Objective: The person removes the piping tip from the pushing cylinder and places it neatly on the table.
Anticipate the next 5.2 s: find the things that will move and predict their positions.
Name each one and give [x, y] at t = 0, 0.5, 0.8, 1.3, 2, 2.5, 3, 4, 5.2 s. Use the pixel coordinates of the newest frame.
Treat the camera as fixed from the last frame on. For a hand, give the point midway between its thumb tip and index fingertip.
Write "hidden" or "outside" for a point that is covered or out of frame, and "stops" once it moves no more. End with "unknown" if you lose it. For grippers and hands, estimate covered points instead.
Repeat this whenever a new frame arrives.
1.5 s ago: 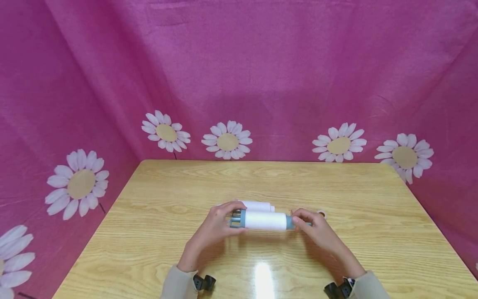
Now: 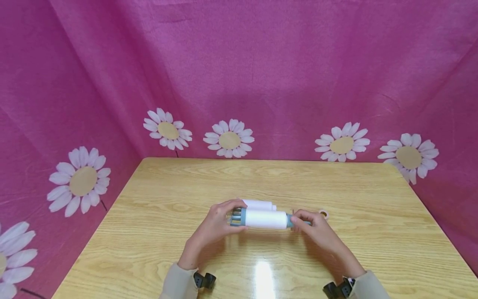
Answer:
white piping cylinder with blue handle: [261, 218] [258, 217] [258, 217] [259, 217] [257, 216] [256, 218] [253, 227] [251, 233] [253, 240]
left hand: [250, 215] [248, 214] [248, 214] [248, 214] [247, 213] [245, 214] [245, 223] [243, 229] [250, 216]

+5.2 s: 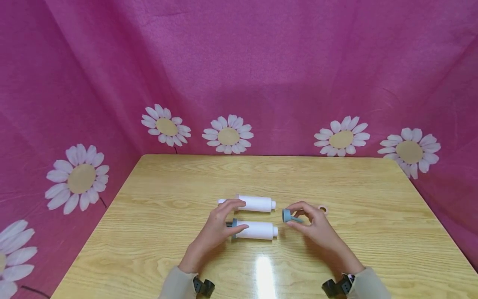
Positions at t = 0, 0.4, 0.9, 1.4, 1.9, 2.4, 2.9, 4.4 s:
blue screw ring: [287, 215] [275, 218] [269, 219] [269, 217] [268, 218] [270, 222] [270, 221] [281, 220]
long blue piping tip: [297, 219] [285, 221] [278, 222] [277, 219] [277, 221] [276, 222] [265, 221] [265, 217]
left hand: [249, 213] [261, 214] [270, 216] [269, 215] [268, 215] [269, 220] [268, 218] [263, 215]
right hand: [288, 213] [277, 216] [271, 217] [280, 217] stops

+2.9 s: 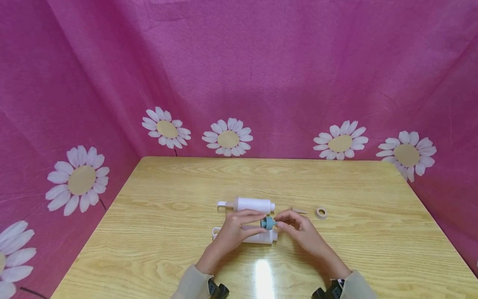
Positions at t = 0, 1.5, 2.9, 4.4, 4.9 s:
blue screw ring: [270, 223] [280, 221] [307, 222] [336, 229] [334, 230]
long blue piping tip: [264, 223] [265, 219] [276, 222] [299, 228] [298, 228]
left hand: [268, 220] [262, 217] [274, 220] [296, 225] [295, 226]
right hand: [277, 218] [281, 218] [307, 219] [335, 225] [332, 227]

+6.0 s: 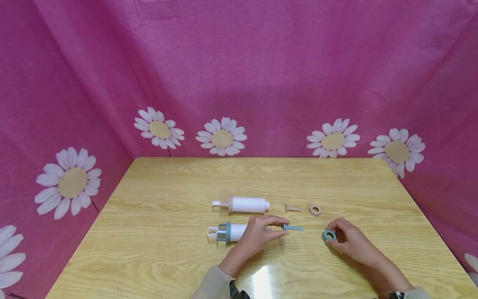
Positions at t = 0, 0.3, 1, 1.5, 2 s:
long blue piping tip: [293, 228] [296, 230] [298, 234] stops
left hand: [290, 224] [292, 226] [300, 230] [297, 233] [295, 234]

